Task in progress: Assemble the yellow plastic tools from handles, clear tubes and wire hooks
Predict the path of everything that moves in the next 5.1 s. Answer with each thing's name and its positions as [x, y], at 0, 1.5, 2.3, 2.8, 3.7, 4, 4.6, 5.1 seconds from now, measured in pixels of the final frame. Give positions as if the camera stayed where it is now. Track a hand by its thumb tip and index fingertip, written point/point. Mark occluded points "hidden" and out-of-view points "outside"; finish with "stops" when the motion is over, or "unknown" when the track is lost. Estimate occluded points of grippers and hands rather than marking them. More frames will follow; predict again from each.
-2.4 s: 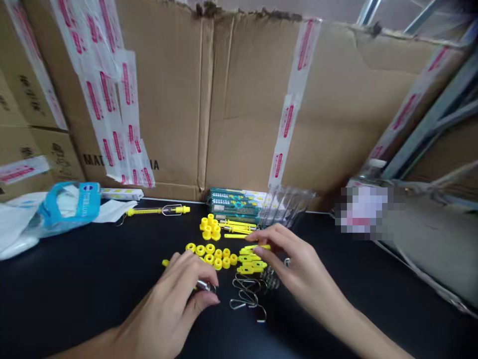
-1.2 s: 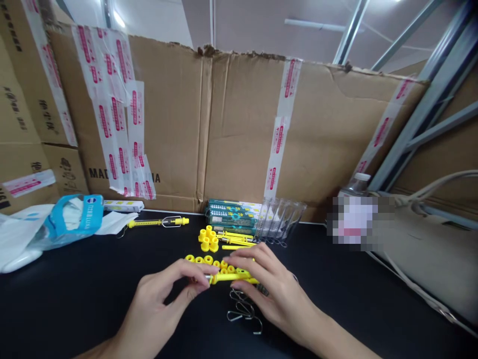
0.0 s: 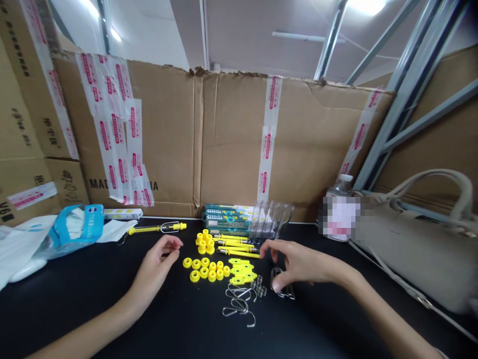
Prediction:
assembled yellow tool with clear tube: [158, 228] [156, 219] [187, 245] [191, 247] [206, 271] [208, 268] [213, 277] [221, 269]
left hand: [180, 247]/[180, 247] [163, 226]/[160, 219] [188, 252]/[187, 241] [189, 253]/[189, 245] [203, 281]/[195, 261] [202, 276]/[188, 264] [203, 285]/[192, 275] [206, 277]/[202, 266]
right hand: [273, 289]/[262, 259] [280, 293]/[267, 269] [287, 273]/[273, 267] [280, 264]/[267, 264] [233, 270]/[235, 274] [240, 261]/[236, 267] [247, 271]/[243, 274] [250, 264]/[249, 271]

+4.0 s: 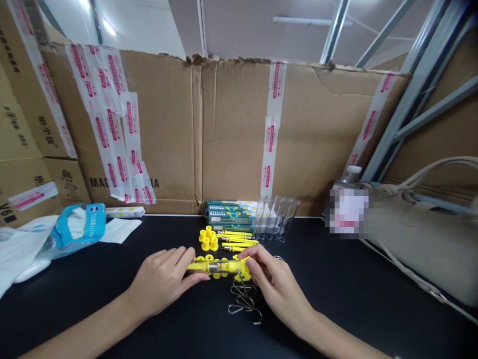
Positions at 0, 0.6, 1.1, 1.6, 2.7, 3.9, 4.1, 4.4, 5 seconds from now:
assembled yellow tool with clear tube: [212, 267] [214, 275] [219, 272] [224, 281] [214, 276] stops
left hand: [206, 275]/[191, 262] [207, 283]/[195, 273] [210, 275]/[205, 264] [222, 291]/[211, 282] [209, 285]/[198, 284] [209, 281]/[198, 282] stops
right hand: [245, 258]/[240, 264] [252, 269]/[248, 272] [255, 261]/[254, 268] [259, 257]/[269, 290] [299, 200]/[290, 206] [291, 207]/[277, 209] [279, 203]/[271, 210] [268, 202]/[263, 208] [264, 200]/[261, 207]

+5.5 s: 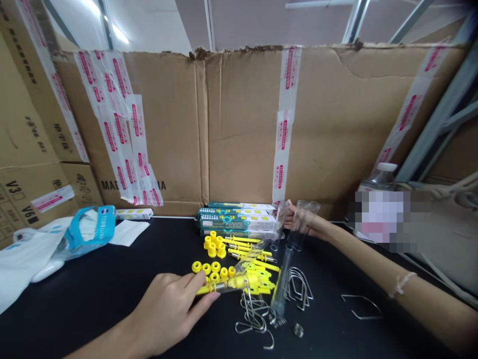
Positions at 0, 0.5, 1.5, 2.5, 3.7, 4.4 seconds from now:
assembled yellow tool with clear tube: [218, 286] [218, 286] [219, 288] [218, 289] [208, 269] [212, 272]
clear plastic tube: [282, 280] [283, 281] [291, 231] [295, 230] stops
clear plastic tube: [252, 256] [252, 256] [252, 256] [248, 255] [310, 233] [307, 233]
left hand: [214, 292]/[203, 294] [214, 291]/[204, 293] [213, 293]/[203, 294] [213, 296]/[201, 299] [207, 275]/[197, 290] [208, 281]/[199, 291]
right hand: [281, 204]/[276, 209] [317, 264]/[292, 259] [289, 245]/[288, 239] [259, 249]/[252, 254] [302, 247]/[308, 240] [319, 228]/[324, 227]

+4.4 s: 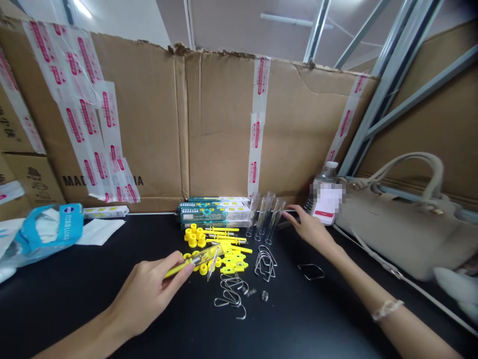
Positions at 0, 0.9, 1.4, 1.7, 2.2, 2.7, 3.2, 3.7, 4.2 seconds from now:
assembled yellow tool with clear tube: [193, 259] [185, 253] [189, 255] [189, 257] [189, 257] [191, 259] stops
U-shaped wire handle: [311, 271] [311, 271] [311, 271] [311, 271] [315, 283] [308, 288] [265, 261] hidden hidden
small metal spring: [265, 295] [265, 295] [265, 295] [265, 295] [265, 295] [265, 295] [265, 295] [263, 294] [249, 273]
left hand: [189, 267]/[180, 279] [184, 254]/[175, 269] [187, 260]/[176, 275] [188, 261]/[178, 273] [189, 261]/[179, 274] stops
right hand: [284, 216]/[289, 215] [275, 215]/[280, 207] [274, 228]/[273, 223] [277, 236]/[273, 223] [317, 277]/[312, 272] [315, 277]/[303, 275] [273, 248]/[263, 251] [261, 302]/[262, 296] [251, 277]/[246, 275]

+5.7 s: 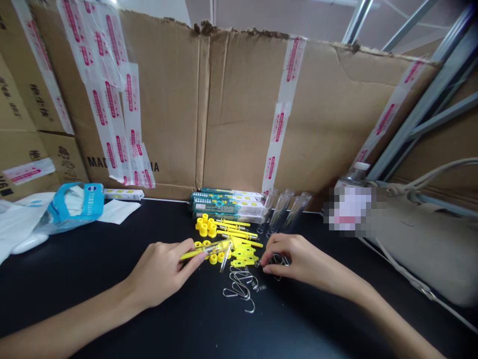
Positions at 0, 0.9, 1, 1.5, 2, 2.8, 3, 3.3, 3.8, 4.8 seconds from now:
small metal spring: [261, 288] [261, 288] [261, 288] [261, 288] [261, 288] [261, 288] [261, 288] [261, 288] [256, 286] [254, 268]
right hand: [264, 268]/[262, 268] [264, 269]/[265, 269] [267, 267]/[270, 270] [266, 268]/[263, 266] [267, 271]/[263, 266] [268, 270]/[266, 271] [270, 275]/[267, 272] [269, 279]/[267, 275] [254, 294]/[255, 286] [258, 271]/[253, 267]

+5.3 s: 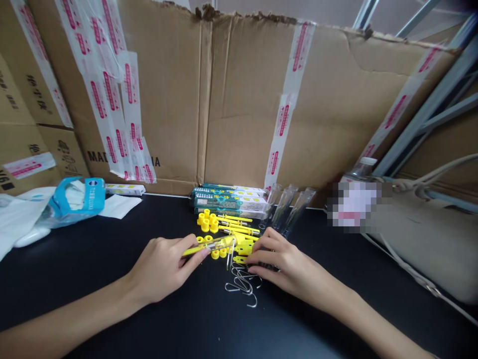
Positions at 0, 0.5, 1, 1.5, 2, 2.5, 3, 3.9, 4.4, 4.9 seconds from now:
bunch of S-shaped wire hooks: [242, 284] [242, 284] [242, 284] [242, 283] [238, 280] [233, 282] [233, 283] [232, 283] [229, 285] [228, 280]
left hand: [206, 248]/[195, 257] [205, 247]/[194, 258] [205, 249]/[193, 258] [205, 249]/[193, 260] [206, 250]/[194, 259] [206, 249]/[196, 258] [205, 250]/[196, 259] [206, 252]/[195, 259] [206, 252]/[196, 258] [205, 252]/[201, 248]
right hand: [251, 269]/[244, 266] [261, 274]/[262, 273] [266, 279]/[262, 270] [248, 306]/[241, 266] [244, 296]/[239, 269] [243, 294]/[238, 278] [240, 293]/[241, 271] [236, 291]/[235, 268] [238, 278]/[233, 277] [233, 269]/[236, 256]

